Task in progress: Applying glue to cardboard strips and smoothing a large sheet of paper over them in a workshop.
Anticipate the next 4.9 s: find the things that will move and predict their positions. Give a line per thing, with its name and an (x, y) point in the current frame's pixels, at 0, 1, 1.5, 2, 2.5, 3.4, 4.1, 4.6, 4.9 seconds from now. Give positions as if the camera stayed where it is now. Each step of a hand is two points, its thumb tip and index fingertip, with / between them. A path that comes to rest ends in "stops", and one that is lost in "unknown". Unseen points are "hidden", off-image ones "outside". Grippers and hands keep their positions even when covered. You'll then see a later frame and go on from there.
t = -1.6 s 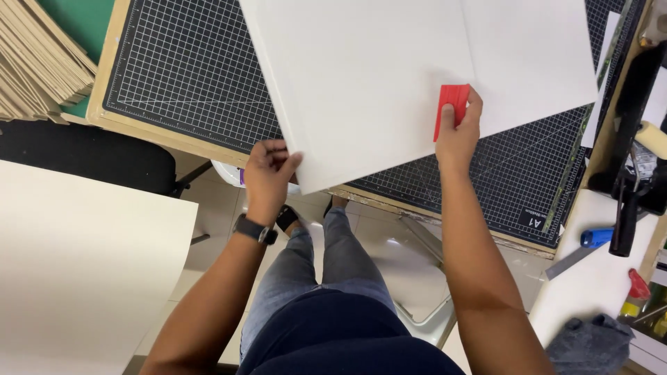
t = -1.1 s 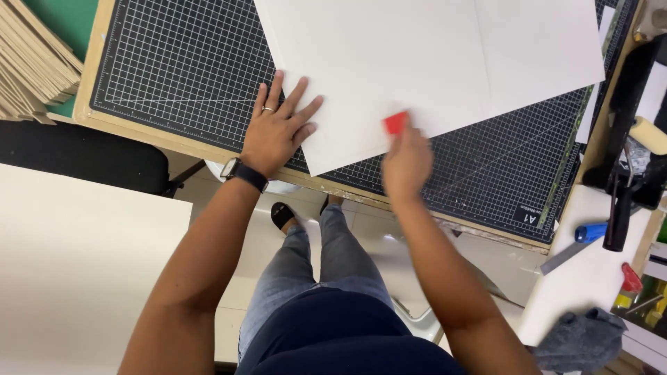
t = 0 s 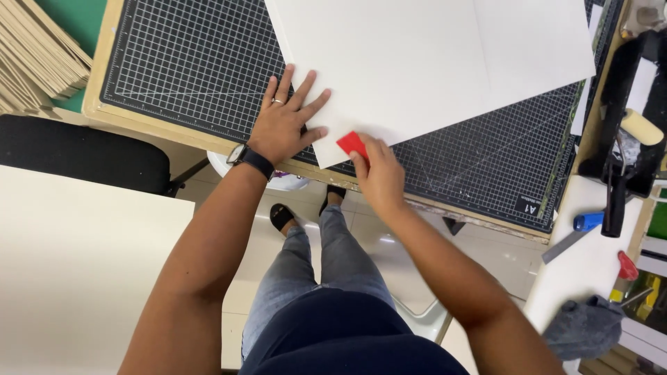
red plastic squeegee: (352, 146) (449, 123) (356, 152) (448, 116) (499, 89) (424, 22) outside (426, 81) (480, 78)
left hand: (328, 132)/(330, 92) (327, 136)/(329, 93) (335, 153)/(334, 90) (338, 153)/(333, 91) (346, 108)/(339, 76) (370, 30)/outside (359, 27)/outside (379, 63)/(364, 27) (364, 102)/(350, 69)
right hand: (355, 154)/(359, 136) (442, 134)/(457, 118) (361, 157)/(356, 138) (451, 121)/(449, 106) (491, 101)/(491, 88) (434, 38)/(433, 27) (416, 17)/outside (430, 100)/(432, 86) (477, 97)/(489, 77)

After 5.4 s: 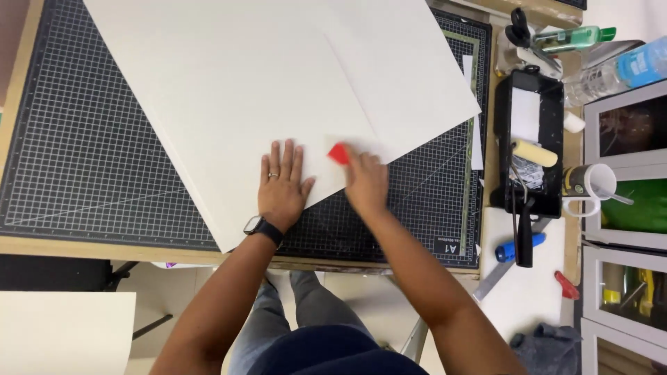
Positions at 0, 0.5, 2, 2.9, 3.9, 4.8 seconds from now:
red plastic squeegee: (340, 154) (357, 125) (323, 33) (372, 130) (177, 104) (176, 108)
left hand: (312, 177)/(297, 147) (335, 137)/(316, 110) (334, 136)/(314, 104) (335, 137)/(317, 110) (278, 255)/(259, 224) (262, 264)/(249, 232)
right hand: (353, 161)/(352, 142) (364, 126)/(359, 116) (332, 36)/(328, 27) (377, 130)/(375, 124) (194, 110)/(179, 96) (190, 110)/(180, 98)

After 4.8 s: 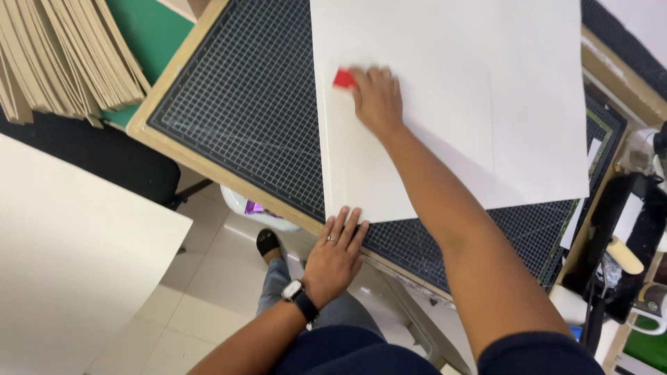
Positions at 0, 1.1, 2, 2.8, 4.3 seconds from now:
red plastic squeegee: (344, 79) (348, 124) (350, 166) (346, 188) (406, 205)
left hand: (365, 254)/(368, 220) (362, 255)/(366, 221) (362, 254)/(367, 221) (362, 255)/(367, 222) (357, 270)/(361, 243)
right hand: (355, 86)/(352, 71) (355, 134)/(353, 118) (357, 176)/(356, 163) (356, 190)/(353, 181) (408, 216)/(411, 197)

